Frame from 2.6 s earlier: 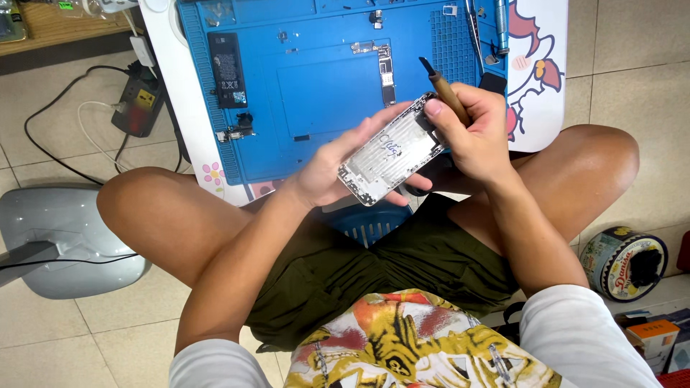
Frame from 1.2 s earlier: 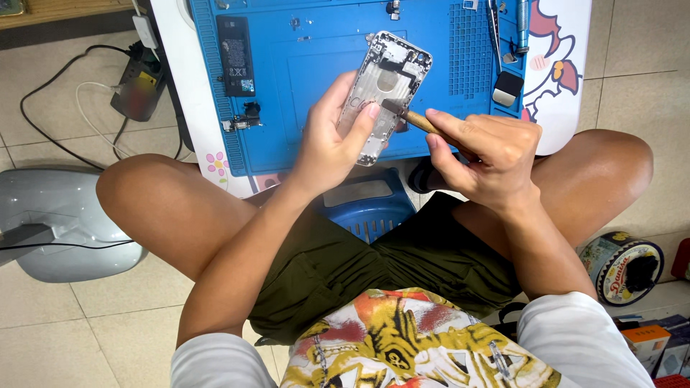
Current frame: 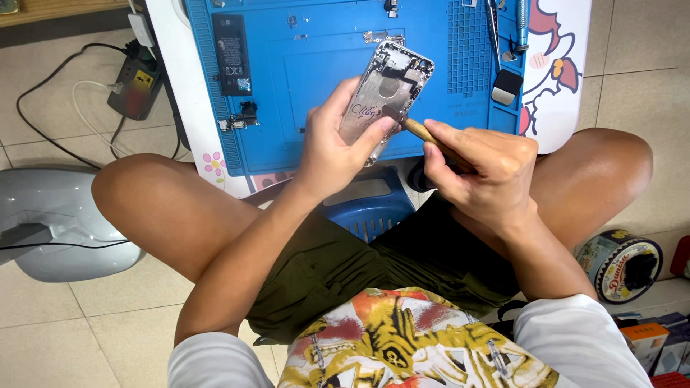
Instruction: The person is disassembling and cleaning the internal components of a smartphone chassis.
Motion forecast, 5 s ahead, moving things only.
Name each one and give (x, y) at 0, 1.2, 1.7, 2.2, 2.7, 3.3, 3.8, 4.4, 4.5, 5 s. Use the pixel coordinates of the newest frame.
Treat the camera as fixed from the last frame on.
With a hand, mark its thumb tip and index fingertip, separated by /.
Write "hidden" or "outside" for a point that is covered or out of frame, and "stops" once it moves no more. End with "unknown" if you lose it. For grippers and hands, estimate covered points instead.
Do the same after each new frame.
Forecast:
silver smartphone chassis: (384, 101) (384, 107) (385, 103) (380, 102) (385, 104) (386, 104) (385, 109) (386, 113) stops
left hand: (391, 117)/(385, 78) (399, 121)/(394, 87) (391, 118)/(388, 73) (385, 116)/(382, 72) (390, 122)/(384, 76) (390, 119)/(385, 76) (384, 115)/(387, 83) (376, 120)/(386, 93) (374, 119)/(386, 95) (370, 119)/(383, 96)
right hand: (429, 142)/(423, 128) (424, 147)/(419, 133) (428, 140)/(424, 126) (431, 140)/(425, 125) (425, 142)/(419, 130) (428, 139)/(425, 128) (425, 142)/(420, 130) (420, 147)/(415, 135) stops

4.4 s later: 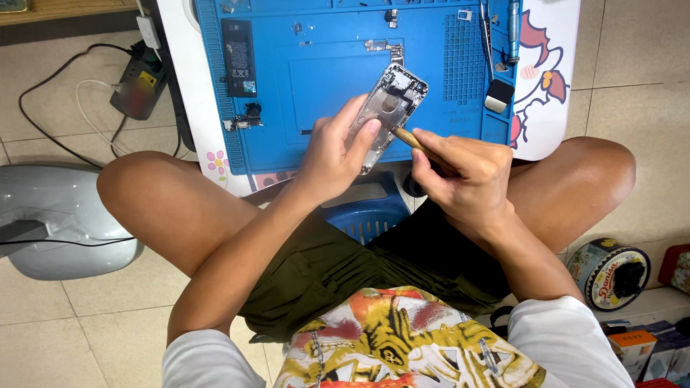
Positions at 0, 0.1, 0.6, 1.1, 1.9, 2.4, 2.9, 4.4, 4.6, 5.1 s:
silver smartphone chassis: (385, 115) (384, 116) (383, 118) (387, 121) (389, 114) (389, 116) (391, 117) (391, 114) (390, 112) (373, 95)
wooden-handled scraper tool: (419, 144) (420, 146) (417, 146) (415, 147) (425, 144) (422, 144) (422, 145) (443, 139) (435, 143) (428, 141)
left hand: (375, 122)/(385, 97) (373, 121)/(385, 99) (369, 121)/(382, 100) (365, 123)/(384, 104) (366, 113)/(383, 86) (375, 123)/(389, 89) (377, 125)/(390, 92) (375, 122)/(391, 87) (375, 117)/(390, 85) (345, 99)/(369, 69)
right hand: (417, 148)/(412, 137) (414, 149)/(411, 139) (412, 148)/(408, 139) (410, 150)/(406, 139) (420, 145)/(416, 132) (416, 147)/(413, 136) (416, 147)/(415, 137) (439, 140)/(438, 126) (432, 143)/(429, 132) (431, 147)/(430, 131)

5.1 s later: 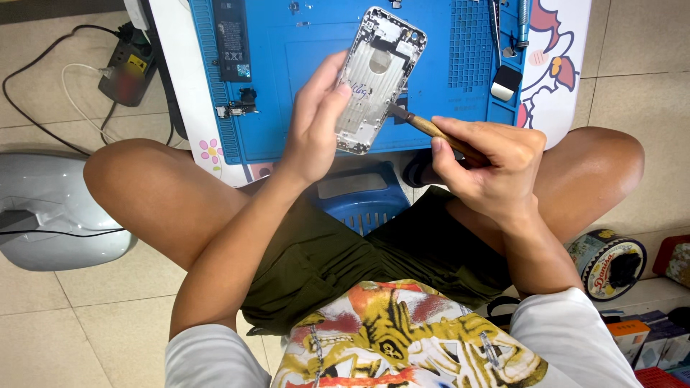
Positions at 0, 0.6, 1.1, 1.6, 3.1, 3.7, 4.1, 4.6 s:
silver smartphone chassis: (376, 81) (379, 88) (403, 110) (372, 76) (370, 112) (370, 113) (372, 114) (377, 115)
wooden-handled scraper tool: (433, 130) (429, 132) (416, 144) (427, 118) (413, 139) (412, 139) (413, 141) (419, 143)
left hand: (347, 84)/(372, 52) (353, 79)/(383, 48) (376, 98)/(400, 71) (343, 71)/(374, 48) (352, 84)/(393, 92) (353, 86)/(394, 98) (357, 86)/(402, 101) (358, 85)/(406, 97)
right hand: (436, 136)/(436, 120) (429, 135)/(427, 118) (413, 146)/(411, 128) (433, 124)/(424, 106) (410, 139)/(400, 128) (408, 139)/(398, 129) (411, 140)/(400, 130) (416, 144)/(408, 130)

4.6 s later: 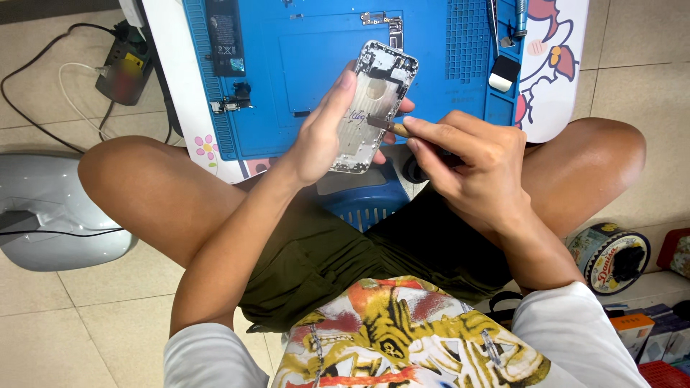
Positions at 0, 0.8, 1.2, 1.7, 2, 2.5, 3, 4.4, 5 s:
left hand: (352, 76)/(401, 88) (347, 73)/(397, 82) (345, 74)/(391, 79) (348, 77)/(391, 81) (349, 79)/(394, 85) (352, 81)/(396, 87) (354, 82)/(395, 85) (363, 84)/(399, 92) (367, 89)/(403, 97)
right hand: (412, 135)/(404, 122) (413, 134)/(403, 123) (407, 133)/(400, 121) (406, 134)/(398, 123) (406, 134)/(398, 123) (406, 135)/(398, 124) (404, 136)/(396, 125) stops

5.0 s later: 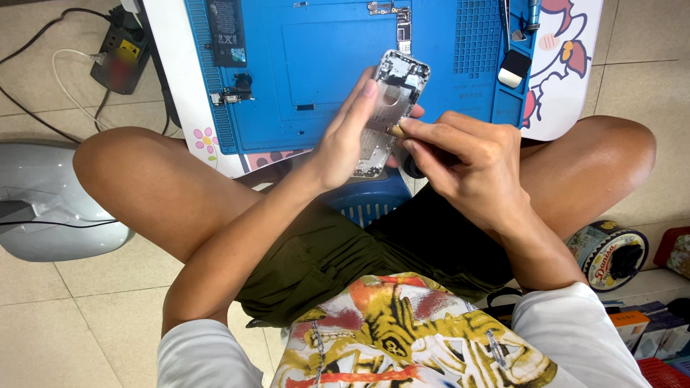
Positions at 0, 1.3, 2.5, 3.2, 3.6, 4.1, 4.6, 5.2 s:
silver smartphone chassis: (385, 113) (381, 101) (368, 95) (369, 99) (372, 102) (374, 100) (374, 101) (370, 96)
wooden-handled scraper tool: (412, 138) (428, 128) (407, 138) stops
left hand: (375, 85)/(411, 93) (358, 67)/(414, 81) (333, 81)/(395, 63) (336, 90)/(393, 69) (342, 92)/(399, 73) (345, 90)/(382, 62) (345, 90)/(384, 65) (339, 86)/(386, 59)
right hand: (408, 137)/(399, 125) (426, 128)/(419, 114) (407, 135)/(394, 118) stops

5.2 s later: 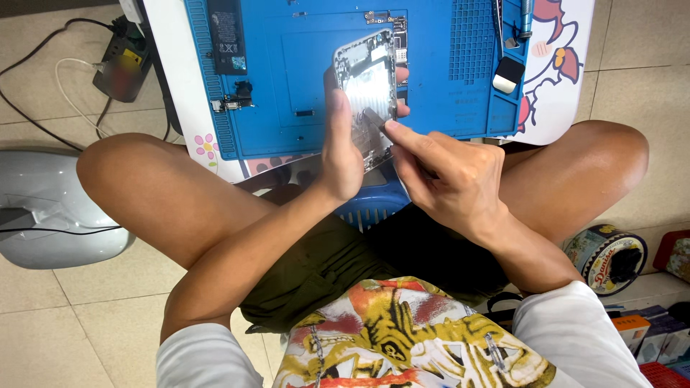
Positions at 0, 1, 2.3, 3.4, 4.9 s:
silver smartphone chassis: (367, 102) (367, 103) (365, 100) (384, 121) (382, 116)
left hand: (337, 93)/(382, 67) (340, 96)/(381, 68) (335, 90)/(373, 61) (352, 79)/(410, 94) (345, 80)/(405, 85)
right hand: (402, 141)/(389, 126) (401, 144)/(391, 127) (405, 141)/(391, 124) (396, 154)/(386, 144) (387, 159)/(380, 139)

